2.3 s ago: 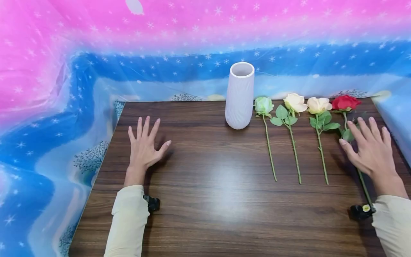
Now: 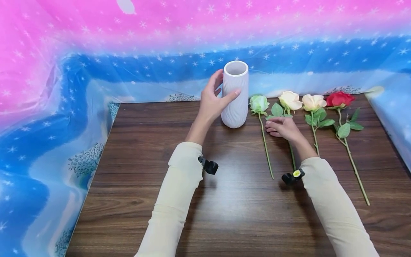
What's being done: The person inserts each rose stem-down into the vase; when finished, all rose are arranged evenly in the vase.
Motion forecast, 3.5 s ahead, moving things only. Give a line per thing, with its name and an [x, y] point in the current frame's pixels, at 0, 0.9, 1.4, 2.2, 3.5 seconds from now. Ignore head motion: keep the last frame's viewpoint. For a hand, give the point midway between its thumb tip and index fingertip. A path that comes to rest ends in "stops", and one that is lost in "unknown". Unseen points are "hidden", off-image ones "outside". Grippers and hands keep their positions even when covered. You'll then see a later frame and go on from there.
pale green rose: [263, 126] [262, 126] [263, 125] [270, 108] [280, 64]
left hand: [226, 81] [233, 75] stops
right hand: [260, 121] [253, 123] [254, 122] [261, 104] [270, 60]

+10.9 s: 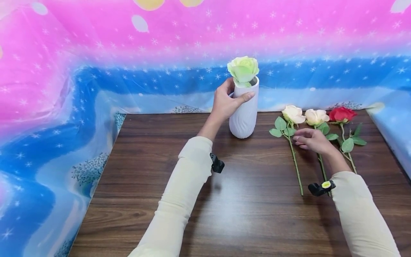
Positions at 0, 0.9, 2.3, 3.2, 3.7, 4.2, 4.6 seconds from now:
cream rose with leaves: [290, 141] [290, 141] [292, 135] [291, 122] [291, 114] [291, 109] [293, 100]
right hand: [285, 135] [280, 140] [281, 133] [280, 120] [282, 112] [282, 105] [287, 91]

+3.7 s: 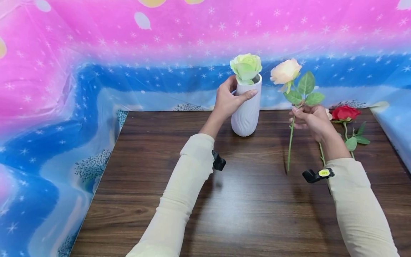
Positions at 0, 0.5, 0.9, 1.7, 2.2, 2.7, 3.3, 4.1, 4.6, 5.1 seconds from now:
cream rose with leaves: [295, 112] [295, 107] [297, 98] [320, 62] [339, 42] [352, 29] [327, 32] [291, 48] [286, 48] [269, 61]
right hand: [285, 110] [285, 103] [290, 89] [312, 59] [334, 39] [352, 29] [323, 27] [285, 41] [276, 43] [261, 57]

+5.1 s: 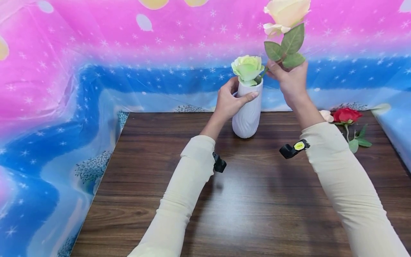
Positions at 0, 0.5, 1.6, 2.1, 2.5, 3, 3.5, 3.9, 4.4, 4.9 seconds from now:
cream rose with leaves: [271, 64] [267, 70] [262, 73] stops
right hand: [263, 60] [259, 65] [276, 80] [304, 99] [317, 118] [320, 129] [314, 136] [310, 138] [309, 141] [307, 137]

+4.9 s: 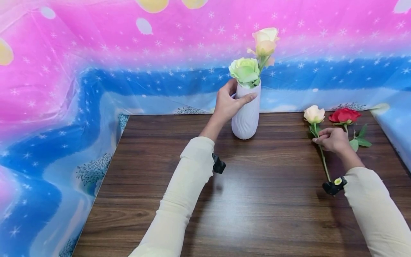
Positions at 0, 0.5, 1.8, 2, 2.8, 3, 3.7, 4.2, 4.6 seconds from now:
peach rose with leaves: [319, 141] [318, 133] [310, 121] [307, 118] [318, 89] [321, 81] [328, 51] [338, 34] [339, 27]
right hand: [307, 137] [305, 130] [302, 115] [300, 111] [313, 82] [318, 73] [327, 41] [340, 25] [341, 17]

